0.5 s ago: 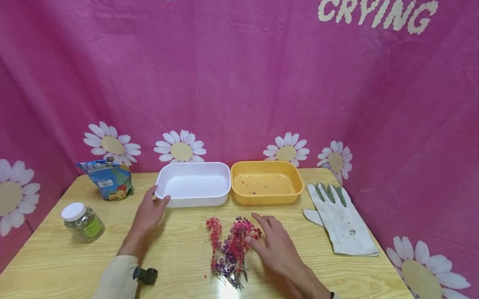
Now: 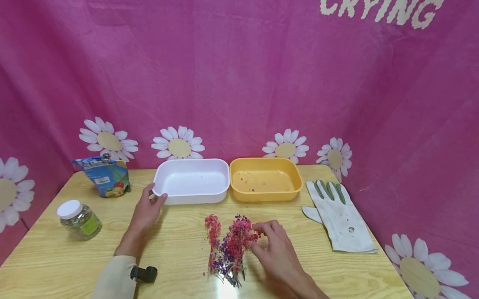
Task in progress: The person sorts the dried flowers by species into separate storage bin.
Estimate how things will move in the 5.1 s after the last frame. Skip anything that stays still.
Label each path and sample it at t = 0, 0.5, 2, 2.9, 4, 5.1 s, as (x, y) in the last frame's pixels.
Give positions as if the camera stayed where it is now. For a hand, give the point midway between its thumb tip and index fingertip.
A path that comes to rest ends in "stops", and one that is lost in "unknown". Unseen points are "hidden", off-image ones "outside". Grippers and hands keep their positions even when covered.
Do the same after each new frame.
bright pink dried flower sprig: (243, 232) (244, 231) (242, 227) (243, 220) (246, 217) (240, 179)
right hand: (253, 232) (242, 247) (248, 248) (250, 243) (252, 240) (241, 197)

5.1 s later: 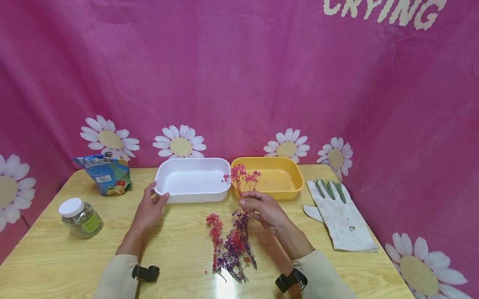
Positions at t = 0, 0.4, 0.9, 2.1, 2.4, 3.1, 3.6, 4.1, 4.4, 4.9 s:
bright pink dried flower sprig: (242, 178) (233, 166) (224, 159) (191, 177) stops
right hand: (243, 196) (234, 182) (226, 172) (231, 175) (238, 178) (244, 199) (247, 214) (248, 228) (246, 238) (243, 247)

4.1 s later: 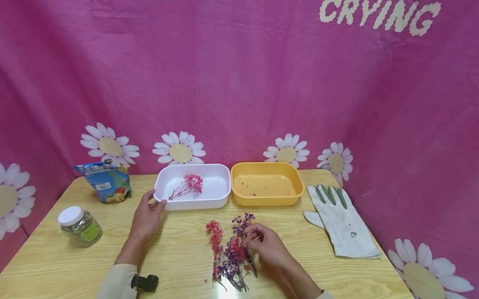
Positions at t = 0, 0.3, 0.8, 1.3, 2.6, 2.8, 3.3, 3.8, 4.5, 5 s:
small pinkish-red dried flower sprig: (237, 248) (237, 248) (236, 249) (235, 250) (237, 243) (238, 241) (240, 233) (241, 227) (234, 199) (227, 182)
right hand: (248, 235) (246, 245) (243, 254) (243, 256) (244, 243) (245, 241) (245, 241) (245, 233) (239, 204) (231, 188)

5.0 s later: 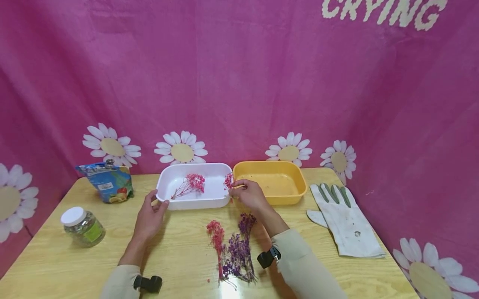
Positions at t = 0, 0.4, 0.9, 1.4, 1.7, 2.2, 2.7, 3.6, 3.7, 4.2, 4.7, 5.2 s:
coral-red dried flower bunch: (216, 236) (216, 236) (216, 236) (216, 236) (216, 236) (216, 236) (216, 236) (216, 236) (216, 235) (217, 235) (215, 229) (215, 221)
right hand: (234, 188) (232, 182) (231, 178) (234, 180) (236, 189) (232, 208) (226, 222) (221, 240) (221, 242) (223, 243) (227, 233) (226, 225)

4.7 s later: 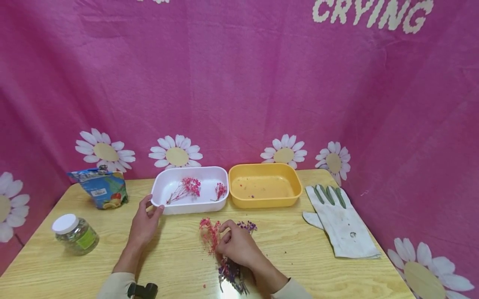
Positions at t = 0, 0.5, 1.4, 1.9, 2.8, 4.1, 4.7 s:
coral-red dried flower bunch: (210, 233) (210, 225) (219, 228) (221, 227) (216, 226) (220, 215) (223, 209)
right hand: (222, 237) (221, 229) (223, 237) (217, 242) (225, 240) (228, 234) (228, 228)

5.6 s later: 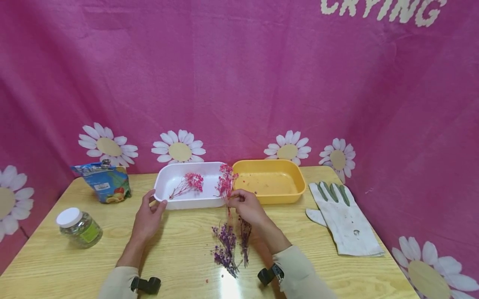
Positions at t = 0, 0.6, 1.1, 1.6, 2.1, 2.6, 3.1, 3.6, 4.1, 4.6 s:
coral-red dried flower bunch: (226, 182) (221, 162) (213, 165) (210, 183) stops
right hand: (230, 198) (224, 177) (220, 177) (223, 178) (229, 187) (236, 198) (244, 202) (266, 193) (287, 188) (295, 188)

